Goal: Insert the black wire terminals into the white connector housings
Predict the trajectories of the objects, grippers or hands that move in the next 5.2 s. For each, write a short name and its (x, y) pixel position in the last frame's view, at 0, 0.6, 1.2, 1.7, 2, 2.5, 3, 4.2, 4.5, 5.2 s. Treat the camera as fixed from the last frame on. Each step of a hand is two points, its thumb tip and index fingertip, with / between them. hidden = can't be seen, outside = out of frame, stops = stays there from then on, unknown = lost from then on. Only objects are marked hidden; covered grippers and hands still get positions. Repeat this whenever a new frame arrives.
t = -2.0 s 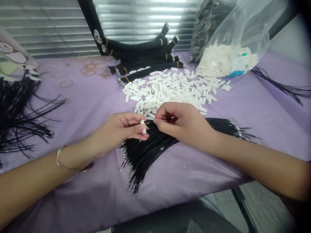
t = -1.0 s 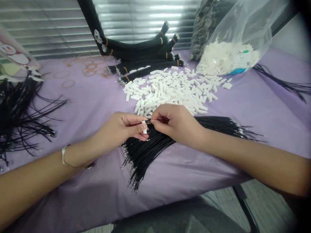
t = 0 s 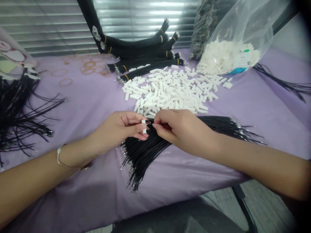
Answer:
right hand: (157, 126)/(157, 128) (156, 124)/(156, 127) (142, 145)/(144, 147) (143, 145)/(142, 147) (145, 138)/(144, 143) (154, 124)/(163, 131) (154, 117)/(163, 127) (153, 122)/(168, 131) (154, 121)/(168, 130) (151, 122)/(162, 132)

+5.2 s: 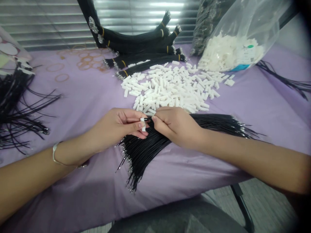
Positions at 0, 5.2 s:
left hand: (149, 126)/(151, 123) (113, 115)/(118, 103)
right hand: (151, 120)/(163, 130) (188, 108)/(185, 108)

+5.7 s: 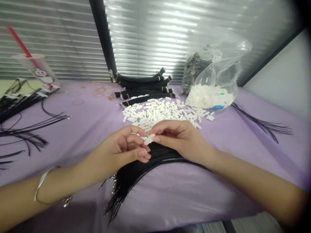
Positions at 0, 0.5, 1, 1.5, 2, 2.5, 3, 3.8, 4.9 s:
white connector housing: (150, 139) (141, 146) (129, 127) (131, 127) (127, 155) (130, 157) (131, 158) stops
left hand: (148, 150)/(146, 138) (143, 144)/(149, 144) (133, 127)/(133, 126) (135, 126)/(135, 126) (131, 152)/(133, 150) (134, 157)/(135, 155) (135, 159)/(135, 158) stops
right hand: (154, 139)/(150, 135) (148, 139)/(144, 137) (128, 165)/(127, 167) (126, 169)/(129, 173) (141, 162)/(139, 166) (144, 162)/(147, 167) (145, 168)/(148, 170) (145, 165)/(148, 169) (145, 165)/(148, 170)

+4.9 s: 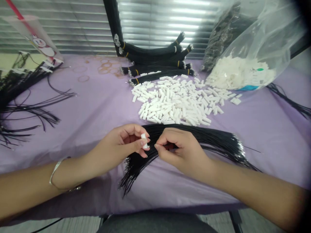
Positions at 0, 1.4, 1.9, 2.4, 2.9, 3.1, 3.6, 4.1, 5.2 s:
white connector housing: (144, 141) (126, 112) (134, 125) (139, 131) (140, 133) stops
black wire with metal terminal: (153, 146) (144, 116) (143, 128) hidden hidden hidden hidden hidden hidden
left hand: (150, 141)/(148, 140) (130, 111)/(132, 108) (138, 125)/(140, 121) (142, 133)/(146, 129) (142, 134)/(147, 130) (143, 134)/(147, 132) (143, 134)/(146, 132) (144, 135)/(147, 133) (144, 136)/(147, 133)
right hand: (158, 148)/(162, 153) (136, 146)/(138, 148) (144, 146)/(140, 147) (157, 132)/(160, 138) (155, 131)/(158, 138) (155, 130)/(158, 138) (154, 131)/(157, 138) (156, 133)/(159, 140) (156, 135)/(160, 140)

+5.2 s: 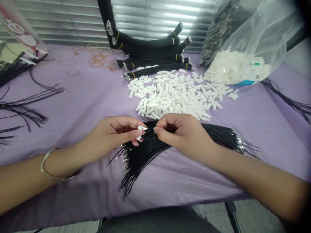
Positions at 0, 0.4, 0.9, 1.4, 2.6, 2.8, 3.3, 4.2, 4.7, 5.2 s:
white connector housing: (140, 133) (140, 133) (140, 133) (140, 133) (140, 134) (140, 132) (138, 122) (138, 129) stops
black wire with metal terminal: hidden hidden hidden hidden hidden hidden (153, 121) (150, 135) stops
black wire with metal terminal: (151, 129) (151, 129) (150, 128) (150, 129) (147, 128) (146, 126) (153, 115) (151, 123) stops
left hand: (144, 134)/(147, 131) (144, 134)/(148, 131) (144, 134)/(147, 131) (145, 134)/(147, 132) (145, 135)/(147, 135) (145, 133)/(147, 127) (139, 130)/(146, 115) (143, 131)/(148, 124) stops
right hand: (157, 132)/(161, 138) (157, 133)/(161, 138) (158, 131)/(159, 137) (156, 131)/(158, 138) (153, 129)/(154, 134) (154, 128)/(154, 134) (164, 127)/(165, 133) (158, 138)/(159, 143) stops

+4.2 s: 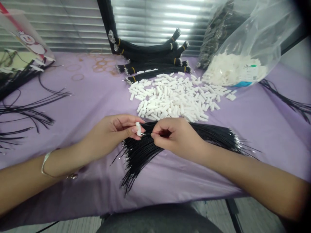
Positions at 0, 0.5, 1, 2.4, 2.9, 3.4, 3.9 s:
right hand: (157, 138)/(158, 143) (157, 139)/(158, 143) (157, 139)/(157, 144) (150, 136)/(150, 141) (151, 134)/(151, 137) (146, 136)/(146, 137) (138, 152)/(139, 153)

